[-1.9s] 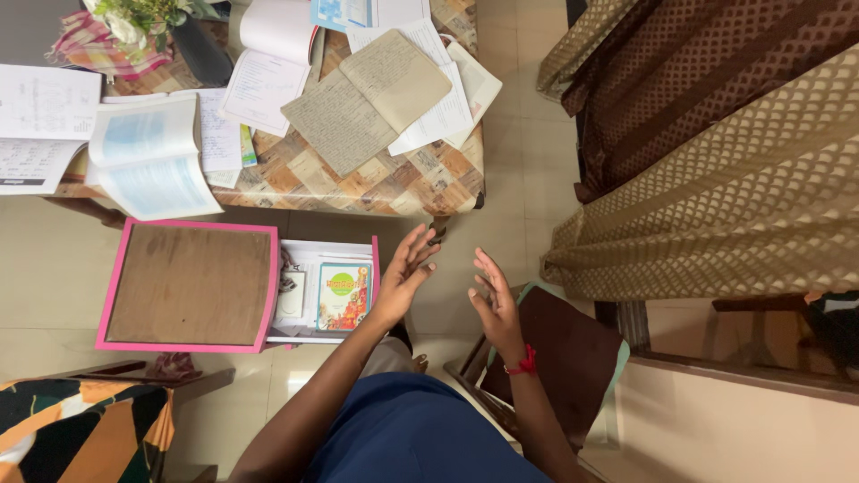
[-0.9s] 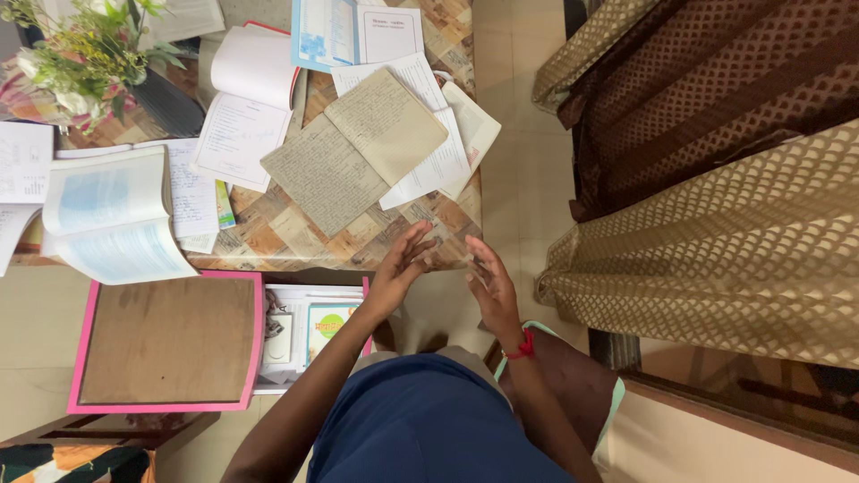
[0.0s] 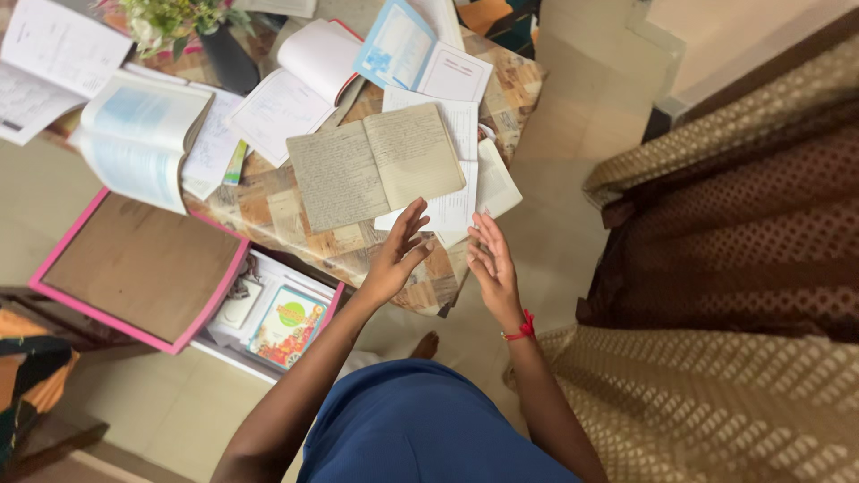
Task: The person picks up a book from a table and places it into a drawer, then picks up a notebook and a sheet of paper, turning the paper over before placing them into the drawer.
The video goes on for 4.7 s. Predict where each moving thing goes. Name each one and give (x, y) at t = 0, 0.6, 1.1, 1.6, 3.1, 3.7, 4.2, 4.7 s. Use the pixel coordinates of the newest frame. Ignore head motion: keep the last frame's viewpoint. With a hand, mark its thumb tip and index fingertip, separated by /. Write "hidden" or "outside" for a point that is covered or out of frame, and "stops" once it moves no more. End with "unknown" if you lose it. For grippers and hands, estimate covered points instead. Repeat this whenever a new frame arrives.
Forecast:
left hand: (430, 249)/(418, 201) (447, 251)/(420, 207) (452, 243)/(424, 199) (430, 213)/(392, 172) (410, 192)/(357, 169) (405, 192)/(352, 170) (408, 193)/(363, 166) (407, 194)/(362, 166)
right hand: (470, 258)/(485, 217) (475, 243)/(478, 200) (474, 238)/(474, 194) (460, 209)/(457, 165) (430, 173)/(408, 135) (428, 174)/(406, 137) (428, 179)/(407, 140) (427, 181)/(408, 142)

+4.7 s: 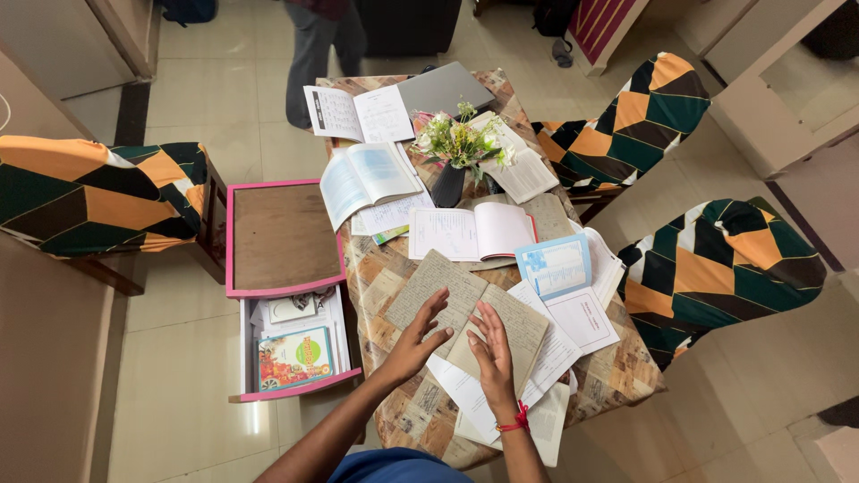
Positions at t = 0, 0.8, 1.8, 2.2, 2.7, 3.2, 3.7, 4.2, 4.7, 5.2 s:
left hand: (451, 332)/(444, 289) (448, 332)/(442, 290) (449, 325)/(447, 288) (447, 325)/(445, 287) (444, 324)/(441, 286) (442, 318)/(443, 282) (426, 314)/(445, 285) (437, 313)/(445, 282) stops
right hand: (473, 339)/(485, 304) (471, 342)/(482, 307) (484, 336)/(492, 304) (485, 337)/(493, 304) (492, 338)/(497, 306) (513, 334)/(503, 301) (600, 351)/(559, 309) (500, 327)/(517, 294) (488, 325)/(502, 292) (472, 328)/(483, 296)

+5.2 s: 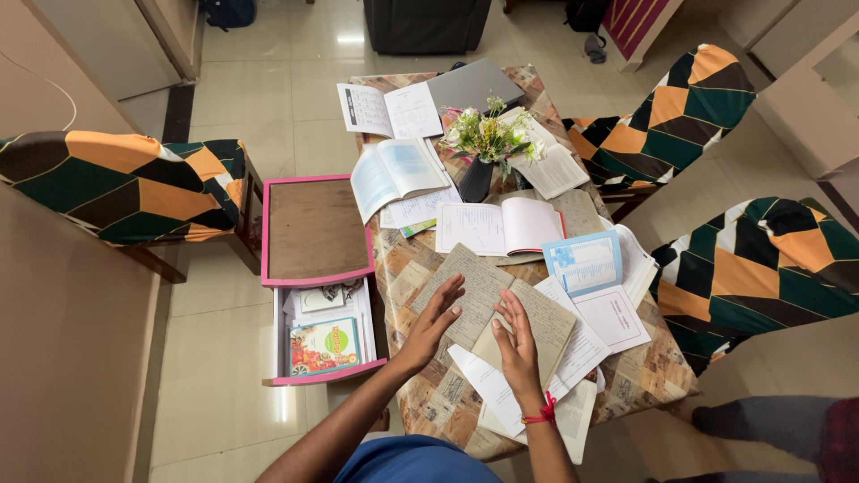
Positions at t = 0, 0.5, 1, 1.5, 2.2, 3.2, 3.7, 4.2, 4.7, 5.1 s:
peacock cover notebook: (493, 317) (493, 317) (493, 317) (493, 317) (493, 317) (482, 319) (485, 321) (466, 330) (450, 332) (476, 332)
left hand: (457, 311)/(457, 276) (458, 328)/(458, 298) (458, 329)/(460, 308) (466, 322)/(471, 302) (448, 303)/(450, 301) (415, 313)/(405, 301) (422, 313)/(415, 302) (402, 347)/(388, 334) (393, 340)/(394, 339) (458, 372)/(462, 352)
right hand: (495, 324)/(506, 292) (497, 335)/(510, 306) (497, 339)/(511, 312) (506, 337)/(528, 312) (497, 343)/(519, 324) (467, 340)/(486, 326) (472, 341)/(487, 327) (475, 337)/(489, 323) (470, 346)/(479, 332) (489, 355)/(482, 350)

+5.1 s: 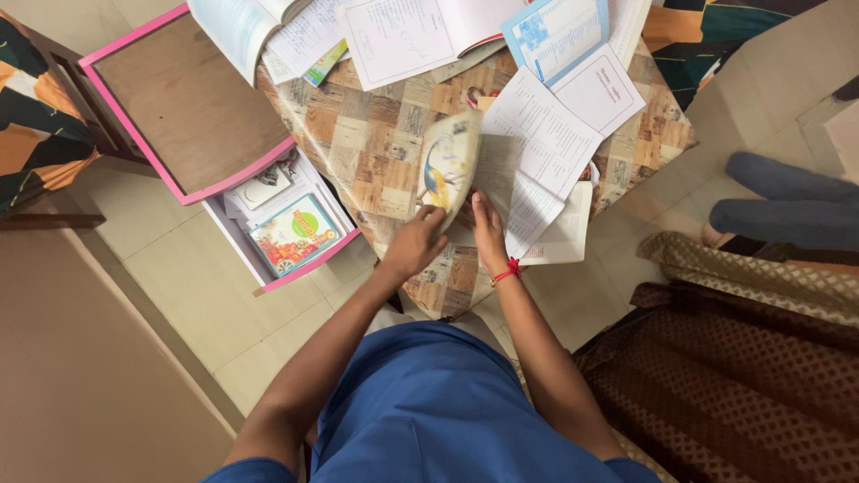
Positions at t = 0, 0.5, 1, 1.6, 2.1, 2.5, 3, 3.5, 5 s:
peacock cover notebook: (456, 168) (468, 194) (460, 197) (449, 188) (419, 208) (407, 236) (373, 277) (342, 300) (121, 281)
left hand: (446, 238)/(444, 212) (444, 233)/(426, 215) (433, 222)/(426, 217) (413, 217)/(417, 207) (372, 253)/(376, 229) (354, 271)/(372, 258) (341, 310)/(340, 291) (306, 347)/(305, 321) (11, 349)/(55, 316)
right hand: (479, 198)/(468, 187) (495, 219)/(507, 207) (488, 220)/(493, 210) (477, 230)/(487, 203) (447, 246)/(459, 208) (444, 274)/(449, 232) (406, 304)/(414, 251) (388, 310)/(386, 260) (169, 291)/(166, 250)

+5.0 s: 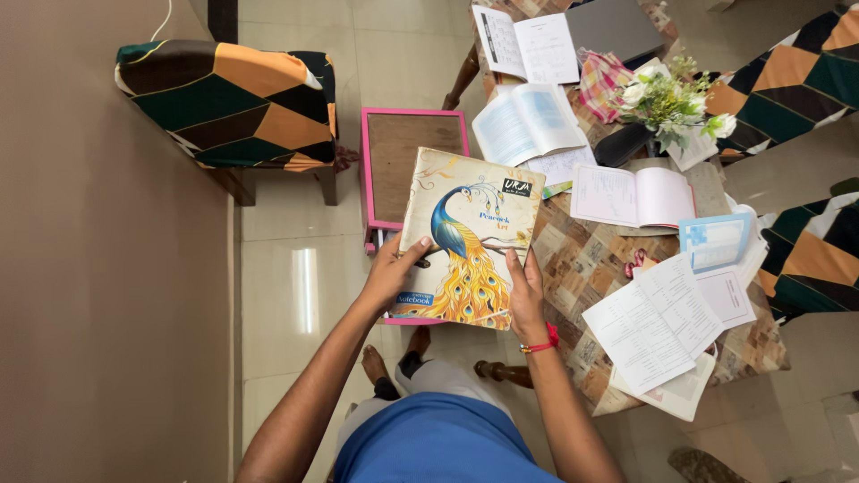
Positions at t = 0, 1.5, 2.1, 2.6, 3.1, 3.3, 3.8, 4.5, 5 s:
peacock cover notebook: (467, 239) (541, 156) (465, 66) (476, 93) (482, 148) (471, 172) (492, 184) (509, 162) (498, 212)
left hand: (427, 241)/(433, 238) (487, 198)/(486, 204) (455, 173)/(457, 183) (456, 197)/(458, 206) (451, 228)/(457, 235) (438, 237)/(443, 242) (445, 240)/(450, 247) (452, 218)/(466, 223) (448, 239)/(449, 243)
right hand: (512, 253)/(508, 234) (543, 220)/(540, 211) (501, 217)/(505, 213) (489, 251)/(503, 251) (484, 288)/(503, 284) (472, 295)/(489, 289) (480, 308)/(489, 300) (470, 285)/(473, 286) (454, 300)/(458, 303)

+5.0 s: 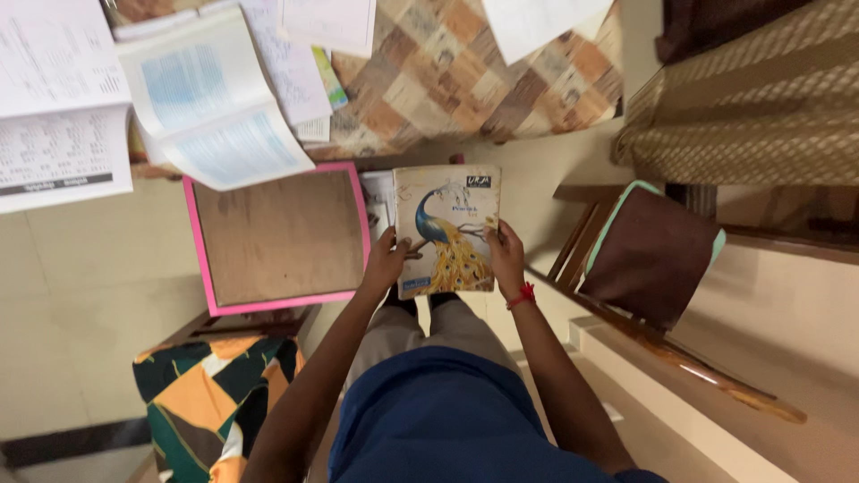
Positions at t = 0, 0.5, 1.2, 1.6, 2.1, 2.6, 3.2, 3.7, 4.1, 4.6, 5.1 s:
peacock cover notebook: (446, 231) (438, 206) (426, 181) (425, 180) (427, 182) (441, 241) stops
left hand: (409, 239)/(410, 234) (413, 217)/(405, 204) (400, 194)/(394, 182) (398, 196)/(394, 181) (404, 204)/(393, 182) (423, 193)/(408, 173) (429, 209)/(414, 181) (439, 228)/(421, 190) (425, 227)/(410, 184) (505, 230)/(502, 182) (590, 222)/(587, 172)
right hand: (486, 229)/(485, 219) (469, 207)/(469, 199) (445, 186)/(452, 177) (439, 185)/(451, 173) (439, 195)/(451, 176) (443, 195)/(446, 176) (451, 205)/(456, 181) (456, 207)/(463, 174) (482, 228)/(494, 188) (551, 240)/(566, 202) (655, 227)/(663, 190)

